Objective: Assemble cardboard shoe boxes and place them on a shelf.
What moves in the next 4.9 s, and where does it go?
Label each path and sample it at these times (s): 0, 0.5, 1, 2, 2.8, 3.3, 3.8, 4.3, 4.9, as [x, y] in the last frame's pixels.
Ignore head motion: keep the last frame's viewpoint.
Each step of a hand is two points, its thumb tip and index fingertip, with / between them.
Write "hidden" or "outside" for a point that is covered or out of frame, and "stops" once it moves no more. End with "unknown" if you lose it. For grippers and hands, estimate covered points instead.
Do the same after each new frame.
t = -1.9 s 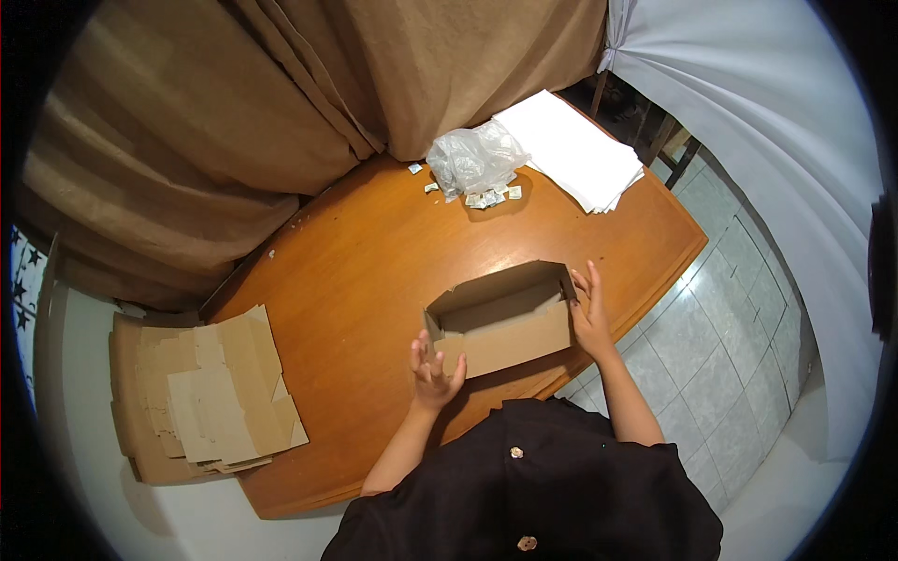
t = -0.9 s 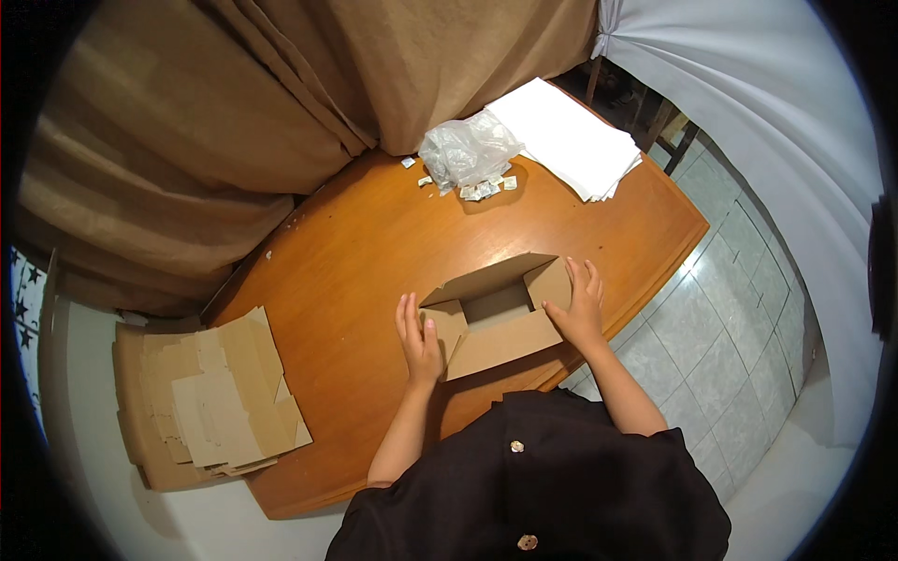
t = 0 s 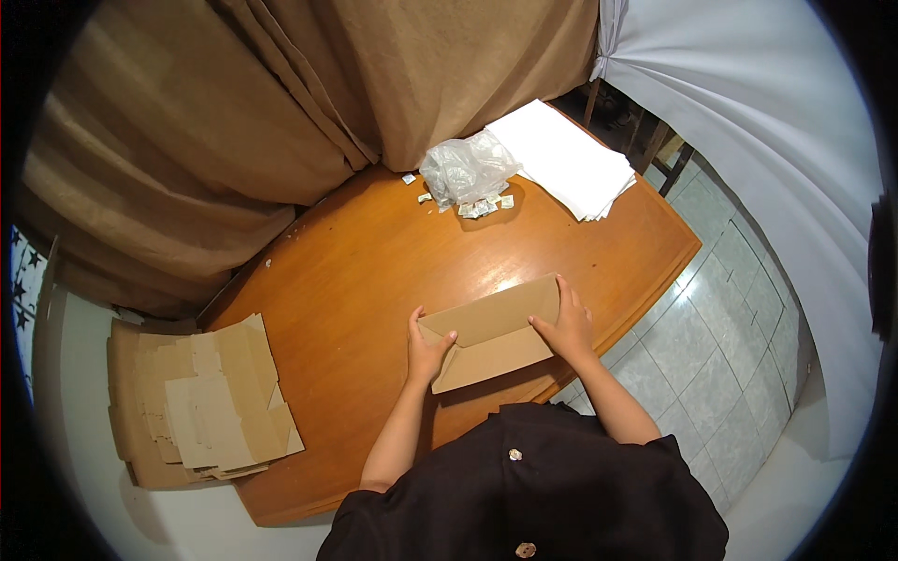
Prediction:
brown cardboard shoe box: [495, 334] [489, 337] [452, 322] [455, 321] [495, 279] [470, 306] [497, 267] stops
white paper sheet: [564, 157] [564, 157] [564, 157] [564, 157] [564, 157] [556, 155] [562, 155] [559, 260] [461, 321]
left hand: [455, 335]/[423, 310] [389, 329]/[426, 332] [415, 377]/[391, 344] [459, 371]/[442, 353] [504, 328]/[499, 313] [477, 370]/[433, 365] [473, 306]/[457, 311] [515, 295]/[507, 303] [432, 379]/[428, 385]
right hand: [537, 321]/[563, 277] [566, 277]/[554, 286] [545, 328]/[551, 315] [540, 334]/[541, 312] [588, 273]/[583, 258] [573, 216]/[583, 186] [590, 221]/[585, 212] [545, 335]/[544, 323] [520, 348]/[518, 323]

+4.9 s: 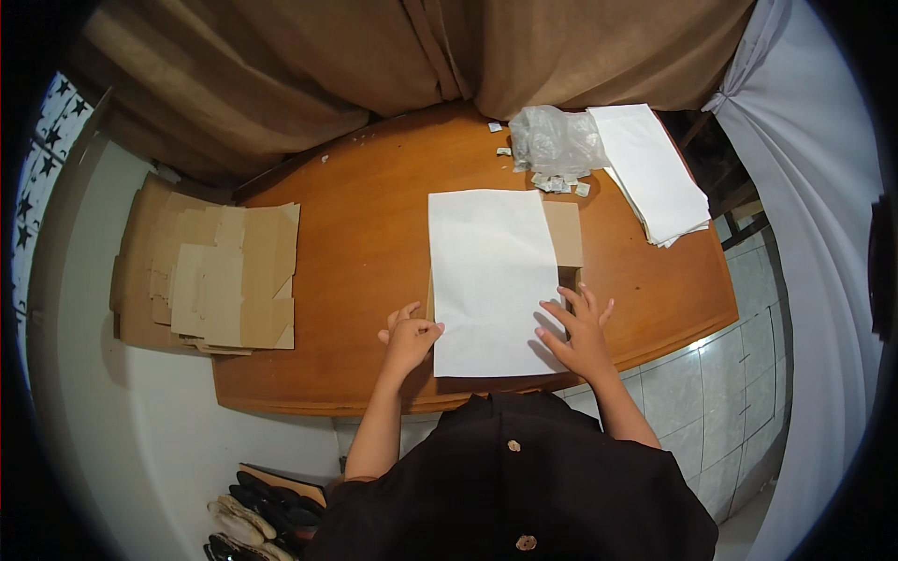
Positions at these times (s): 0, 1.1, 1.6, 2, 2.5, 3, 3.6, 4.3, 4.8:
brown cardboard shoe box: [564, 250] [564, 250] [564, 250] [564, 250] [564, 250] [564, 250] [499, 252] [497, 274] [479, 303]
white paper sheet: [495, 285] [498, 284] [501, 288] [518, 307] [506, 297] [517, 302] [500, 306] stops
small silica gel packet: hidden hidden hidden hidden [579, 194] [601, 215] [497, 289] stops
left hand: [444, 328]/[436, 332] [509, 322]/[533, 303] [511, 332]/[532, 317] [507, 336]/[510, 331] [484, 334]/[483, 332] [488, 299]/[483, 297] [455, 291]/[448, 273] [421, 270]/[411, 260] [430, 266]/[412, 236]
right hand: [540, 334]/[548, 309] [543, 373]/[547, 372] [547, 358]/[549, 343] [587, 267]/[588, 258] [581, 209]/[587, 191] [602, 220]/[605, 218] [564, 293]/[572, 262] [596, 230]/[599, 234] [574, 287]/[607, 251]

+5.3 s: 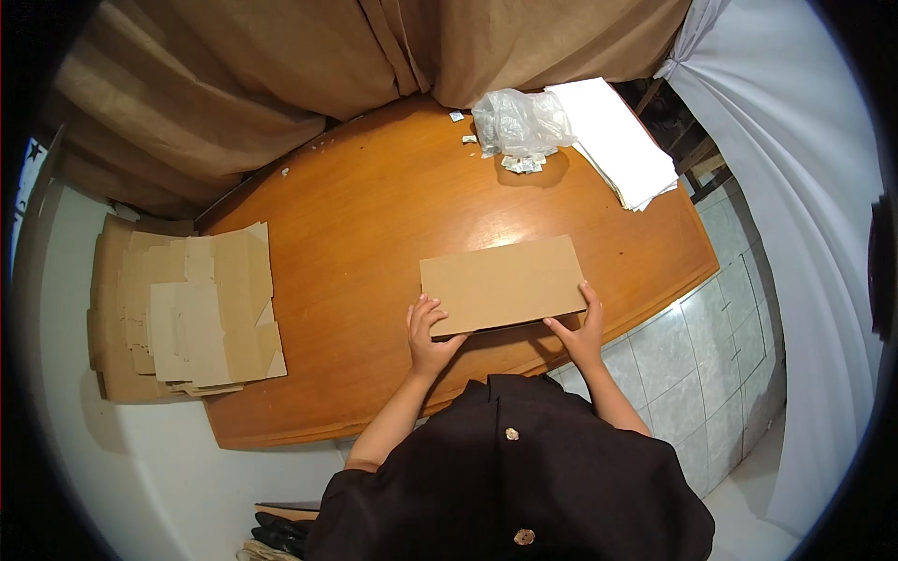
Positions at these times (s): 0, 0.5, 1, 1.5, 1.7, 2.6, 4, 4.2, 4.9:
brown cardboard shoe box: [502, 286] [479, 290] [397, 297] [360, 321] [352, 360] outside hidden hidden hidden
left hand: [466, 333]/[442, 313] [440, 334]/[434, 314] [392, 331]/[378, 317] [375, 362]/[366, 343] [370, 395]/[359, 375] outside unknown
right hand: [550, 322]/[584, 286] [561, 314]/[561, 300] [474, 301]/[477, 279] [441, 359]/[433, 309] [444, 379]/[429, 326] outside unknown

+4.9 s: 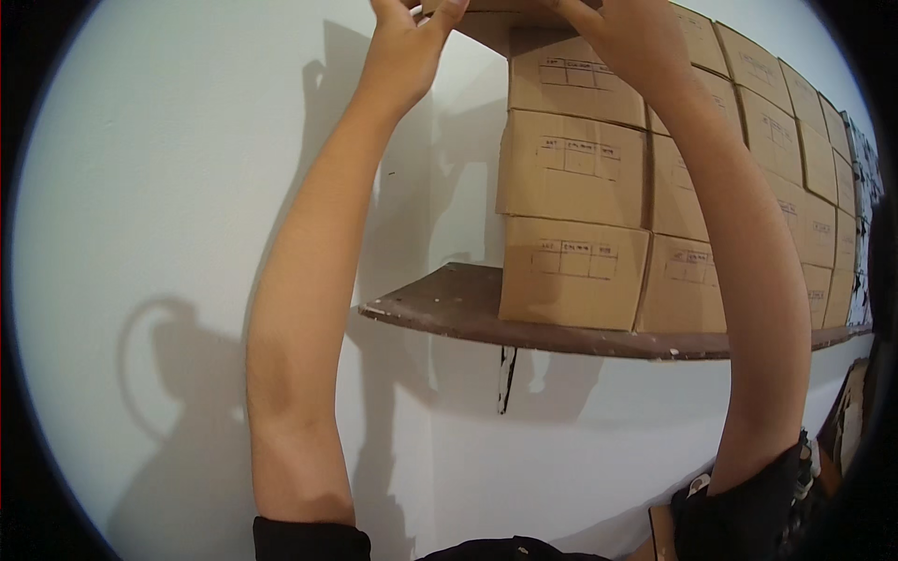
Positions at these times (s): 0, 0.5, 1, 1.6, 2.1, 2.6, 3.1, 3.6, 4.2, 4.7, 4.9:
brown cardboard shoe box: [494, 20] hidden hidden hidden [662, 18] hidden hidden hidden hidden hidden hidden
left hand: outside [536, 67]/[472, 23] [550, 21]/outside [541, 45]/[509, 8] [518, 10]/outside outside outside unknown
right hand: outside [570, 20]/[585, 15] [608, 3]/[617, 11] [587, 28]/[602, 43] [733, 78]/[733, 6] [737, 493]/[747, 475] unknown

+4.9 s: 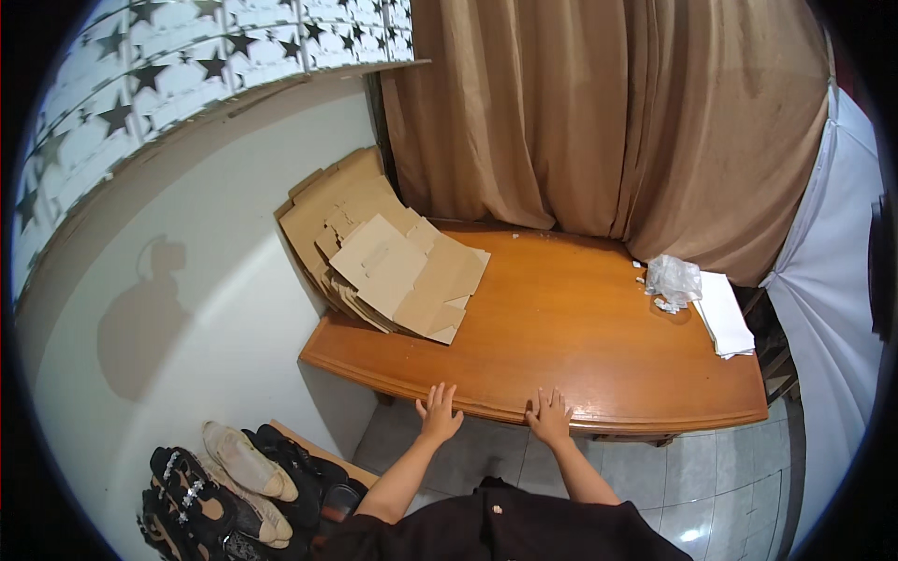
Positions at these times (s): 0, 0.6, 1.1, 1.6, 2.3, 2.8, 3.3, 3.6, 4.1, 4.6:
brown cardboard shoe box: [411, 275] [410, 279] [507, 311] [550, 330] [571, 323] [566, 325] [542, 332] [542, 331] [553, 323] [555, 334]
left hand: [460, 416]/[452, 388] [458, 339]/[440, 326] [467, 376]/[480, 365] [505, 386]/[511, 367] [526, 330]/[525, 333] [482, 322]/[490, 330] [481, 318]/[491, 319] [481, 314]/[505, 325] [490, 295]/[517, 302] [511, 297]/[520, 307]
right hand: [527, 416]/[543, 391] [531, 387]/[533, 373] [557, 366]/[561, 353] [582, 378]/[592, 361] [590, 402]/[624, 383] [643, 365]/[633, 361] [608, 341]/[599, 338] [599, 343]/[597, 338] [614, 335]/[610, 332] [613, 344]/[601, 352]

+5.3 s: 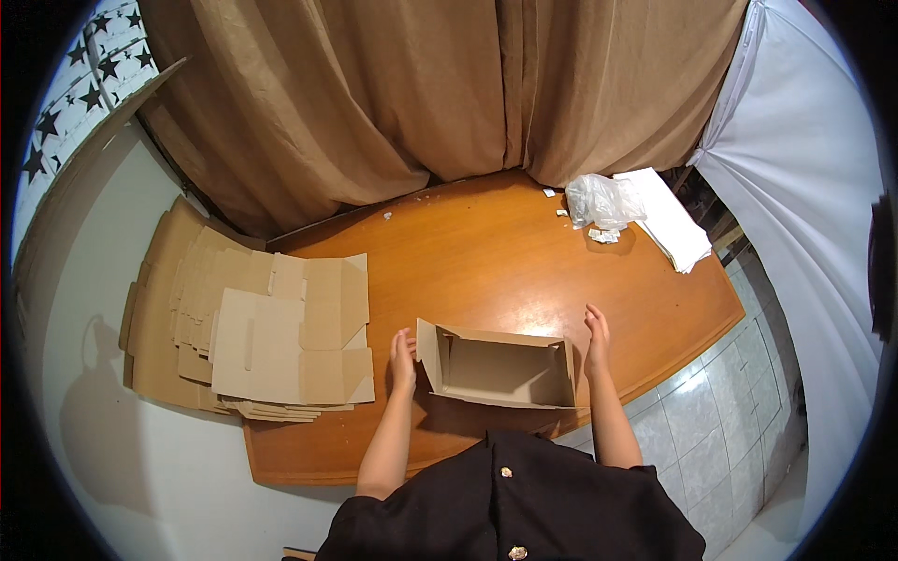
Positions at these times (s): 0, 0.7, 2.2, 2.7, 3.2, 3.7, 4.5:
brown cardboard shoe box: [498, 366] [506, 362] [507, 357] [508, 362] [516, 364] [514, 364] [514, 352]
left hand: [398, 334]/[411, 328] [434, 344]/[431, 325] [458, 361]/[433, 337] [450, 366]/[442, 358] [470, 385]/[473, 371] [464, 367]/[462, 349] [463, 313]/[468, 313]
right hand: [588, 318]/[587, 305] [576, 363]/[573, 320] [557, 328]/[576, 311] [579, 342]/[577, 306] [566, 336]/[573, 315] [590, 331]/[582, 317] [555, 367]/[582, 329]

